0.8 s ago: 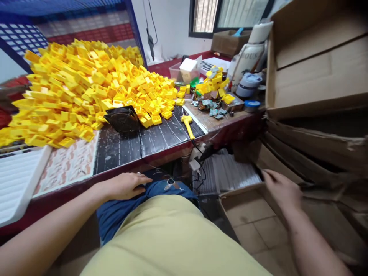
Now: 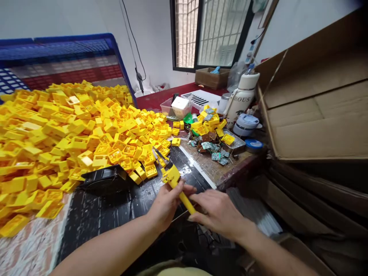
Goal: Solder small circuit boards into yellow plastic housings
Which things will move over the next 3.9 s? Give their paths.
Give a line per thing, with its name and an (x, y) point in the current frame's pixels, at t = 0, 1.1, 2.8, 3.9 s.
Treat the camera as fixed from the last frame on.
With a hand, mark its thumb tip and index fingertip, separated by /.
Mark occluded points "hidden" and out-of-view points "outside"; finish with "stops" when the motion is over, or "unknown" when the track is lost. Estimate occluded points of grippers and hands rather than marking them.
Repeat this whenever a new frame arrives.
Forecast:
yellow soldering gun: (174, 180) (150, 202) (150, 195) (150, 192)
bunch of yellow housings with wired boards: (208, 120) (208, 120) (163, 88) (66, 217)
left hand: (186, 182)/(185, 182) (158, 210)/(164, 206) (157, 199)/(163, 199) (156, 197)/(162, 197)
right hand: (190, 205)/(191, 196) (197, 120)/(200, 111) (152, 86)/(157, 78) (181, 119)/(183, 116)

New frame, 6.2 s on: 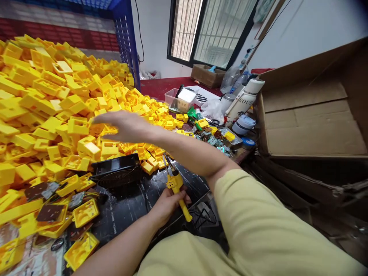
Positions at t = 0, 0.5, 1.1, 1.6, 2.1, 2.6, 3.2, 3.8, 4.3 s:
yellow soldering gun: (175, 183) (176, 183) (177, 182) (178, 182) (178, 182) (178, 183) (177, 185) (175, 187) (181, 189)
bunch of brown circuit boards: hidden (220, 133) (227, 114) (227, 120) (218, 120) (228, 88) (201, 75) (136, 37) hidden
left hand: (189, 191)/(186, 189) (190, 189)/(186, 188) (191, 189)/(187, 188) (192, 189)/(187, 188) (191, 189)/(187, 188) (191, 189)/(187, 188) (189, 192)/(187, 191) (188, 197)/(186, 194) (191, 204)/(188, 200)
right hand: (103, 136)/(91, 127) (216, 127)/(218, 127) (224, 111)/(225, 112) (220, 118)/(221, 119) (214, 116)/(214, 117) (223, 91)/(229, 87) (203, 77)/(212, 70) (125, 53)/(127, 37) outside

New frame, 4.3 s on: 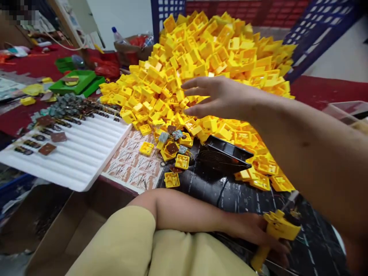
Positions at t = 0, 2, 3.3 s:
yellow soldering gun: (280, 228) (273, 232) (275, 235)
left hand: (286, 258)/(286, 251) (290, 265)/(278, 255) (282, 270)/(273, 263)
right hand: (187, 113)/(182, 90) (152, 125)/(153, 123) (165, 135)/(162, 132)

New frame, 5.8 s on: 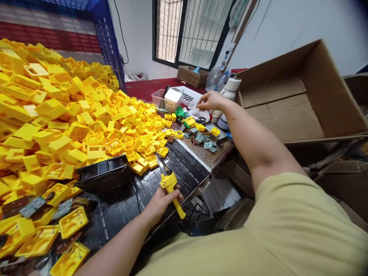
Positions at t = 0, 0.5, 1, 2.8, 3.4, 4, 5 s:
yellow plastic housing: (215, 132) (217, 130) (218, 122) (211, 131) stops
yellow plastic housing: hidden (201, 127) (201, 127) (201, 127) (201, 127) (201, 127) (202, 112)
left hand: (183, 190)/(180, 188) (183, 184)/(179, 185) (184, 183)/(179, 184) (181, 182)/(179, 184) stops
right hand: (194, 108)/(196, 108) (212, 126)/(213, 125) (215, 125)/(216, 122) (199, 122)/(201, 119) (197, 121)/(199, 120) (200, 121)/(202, 120) (200, 116)/(201, 111)

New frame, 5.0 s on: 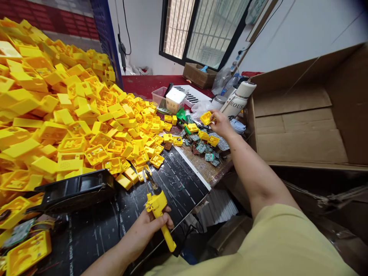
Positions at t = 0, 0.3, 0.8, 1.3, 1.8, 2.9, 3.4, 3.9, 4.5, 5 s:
yellow soldering gun: (157, 204) (157, 204) (157, 204) (157, 203) (157, 204) (185, 214) (146, 232) (87, 261) outside outside
yellow plastic housing: (206, 118) (208, 128) (207, 132) (205, 136) (205, 136) hidden hidden hidden hidden hidden
yellow plastic housing: (193, 128) (193, 128) (193, 127) (199, 127) (200, 129) hidden hidden hidden hidden hidden
left hand: (170, 213)/(169, 210) (171, 214)/(170, 210) (171, 213)/(169, 210) (170, 214)/(169, 210) (171, 214)/(169, 209) (197, 230)/(194, 209) outside outside outside outside
right hand: (204, 122)/(205, 116) (207, 128)/(209, 124) (191, 128)/(193, 124) (201, 121)/(204, 119) (212, 124)/(211, 121) unknown

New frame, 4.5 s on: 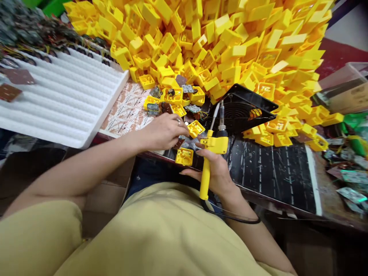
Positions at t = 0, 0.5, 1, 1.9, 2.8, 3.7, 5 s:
yellow soldering gun: (214, 146) (238, 122) (211, 141) (213, 138) (249, 140) (230, 168) hidden
yellow plastic housing: (185, 157) (199, 139) (187, 154) (188, 152) stops
left hand: (179, 137)/(187, 138) (180, 118)/(183, 120) (182, 134)/(171, 138) (174, 144)/(179, 143) (182, 151)/(180, 152) (177, 149)/(176, 150) (177, 148)/(177, 151)
right hand: (183, 171)/(194, 154) (195, 153)/(213, 132) (187, 165)/(193, 148) (185, 169)/(195, 146) (223, 161)/(221, 152) (238, 181)/(245, 160) unknown

